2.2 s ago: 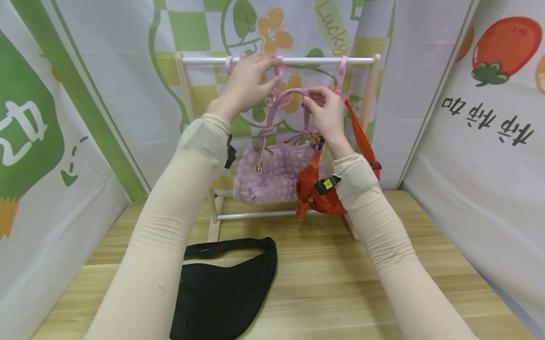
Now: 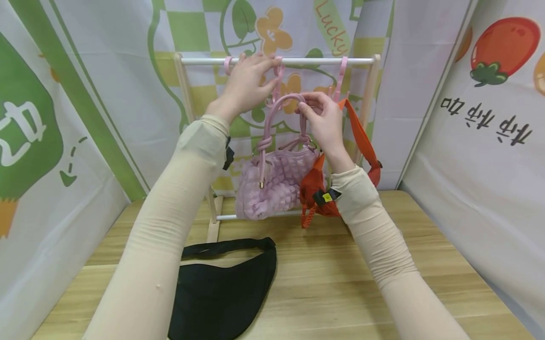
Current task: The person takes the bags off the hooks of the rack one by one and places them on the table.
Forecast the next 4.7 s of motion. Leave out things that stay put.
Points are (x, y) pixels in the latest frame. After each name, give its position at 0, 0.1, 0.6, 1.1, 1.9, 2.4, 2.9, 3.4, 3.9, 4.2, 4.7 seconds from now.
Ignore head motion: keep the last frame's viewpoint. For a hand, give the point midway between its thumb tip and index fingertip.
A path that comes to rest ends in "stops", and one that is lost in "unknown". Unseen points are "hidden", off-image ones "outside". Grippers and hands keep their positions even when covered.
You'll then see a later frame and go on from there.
pink quilted handbag: (273, 182) (273, 183) (271, 185) (269, 186) (266, 187) (262, 188) (259, 188) (258, 187) (255, 187) (253, 188) (244, 193)
left hand: (274, 73) (273, 73) (273, 73) (268, 74) (248, 90) (246, 109) (244, 130) (243, 139) (236, 136) (230, 136) (223, 135)
right hand: (291, 102) (290, 102) (288, 102) (286, 102) (276, 105) (270, 104) (265, 104) (264, 103) (265, 106) (265, 109) (263, 115)

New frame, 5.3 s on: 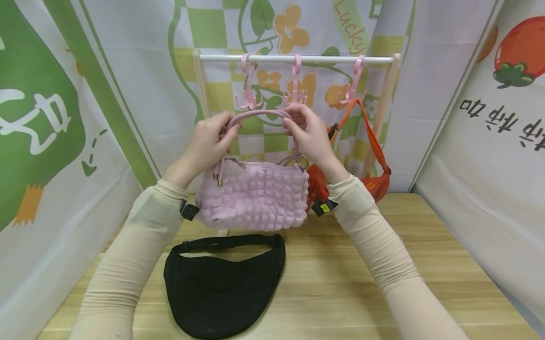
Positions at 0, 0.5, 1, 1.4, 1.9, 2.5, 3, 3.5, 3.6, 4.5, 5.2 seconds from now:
pink quilted handbag: (254, 195) (258, 197) (262, 200) (267, 203) (267, 205) (269, 206) (271, 206) (273, 206) (274, 205) (271, 197) (275, 200)
left hand: (232, 129) (230, 132) (232, 134) (236, 135) (238, 135) (236, 137) (236, 137) (238, 140) (238, 141) (237, 150) (236, 152)
right hand: (276, 117) (277, 121) (281, 125) (285, 132) (289, 138) (293, 143) (298, 143) (304, 142) (304, 143) (309, 146) (312, 148)

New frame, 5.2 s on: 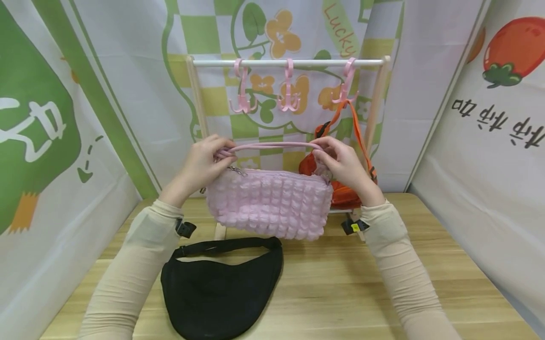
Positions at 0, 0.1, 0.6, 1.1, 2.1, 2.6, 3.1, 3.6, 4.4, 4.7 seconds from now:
pink quilted handbag: (270, 202) (270, 202) (274, 204) (276, 205) (280, 208) (282, 211) (282, 214) (284, 216) stops
left hand: (230, 155) (230, 155) (231, 157) (231, 160) (231, 162) (230, 164) (229, 170) (229, 173) stops
right hand: (305, 150) (305, 150) (306, 151) (308, 153) (313, 156) (315, 158) (318, 162) (317, 165) (318, 176) (322, 177)

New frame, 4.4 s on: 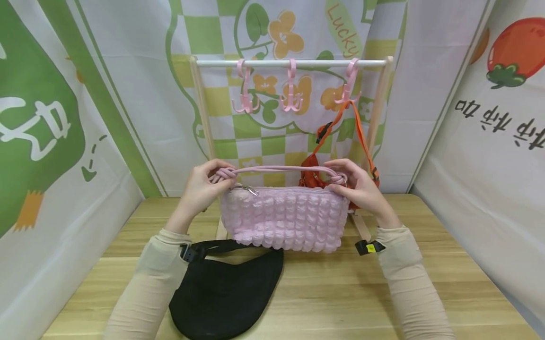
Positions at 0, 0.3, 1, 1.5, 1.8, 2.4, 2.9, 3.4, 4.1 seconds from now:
pink quilted handbag: (285, 218) (286, 218) (293, 223) (297, 225) (304, 230) (310, 239) (313, 251) (312, 258) (310, 261)
left hand: (229, 175) (230, 176) (237, 176) (242, 181) (248, 184) (251, 192) (252, 203) (252, 209) (252, 214)
right hand: (320, 176) (324, 177) (332, 179) (335, 181) (340, 182) (345, 187) (345, 197) (341, 205) (333, 211)

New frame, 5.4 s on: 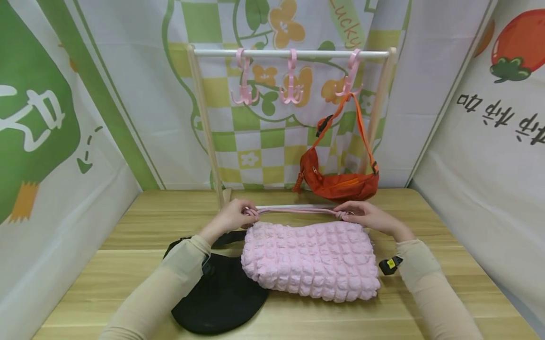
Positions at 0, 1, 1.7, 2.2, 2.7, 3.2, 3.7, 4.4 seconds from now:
left hand: (251, 216) (250, 226) (248, 230) (247, 231) (245, 233) (244, 233) (244, 231) (240, 219)
right hand: (330, 213) (333, 222) (331, 222) (331, 227) (333, 228) (335, 228) (336, 226) (342, 222)

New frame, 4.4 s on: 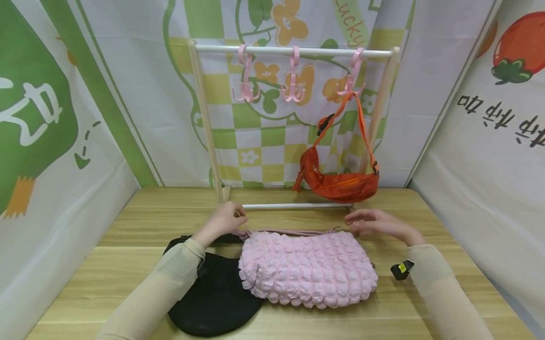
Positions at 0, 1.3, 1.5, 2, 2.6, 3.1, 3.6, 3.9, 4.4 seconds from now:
left hand: (240, 217) (249, 168) (251, 164) (256, 156) (265, 151) (272, 145) (281, 138) (287, 134) (296, 130)
right hand: (342, 221) (359, 183) (361, 177) (369, 156) (370, 141) (370, 129) (367, 117) (364, 110) (365, 97)

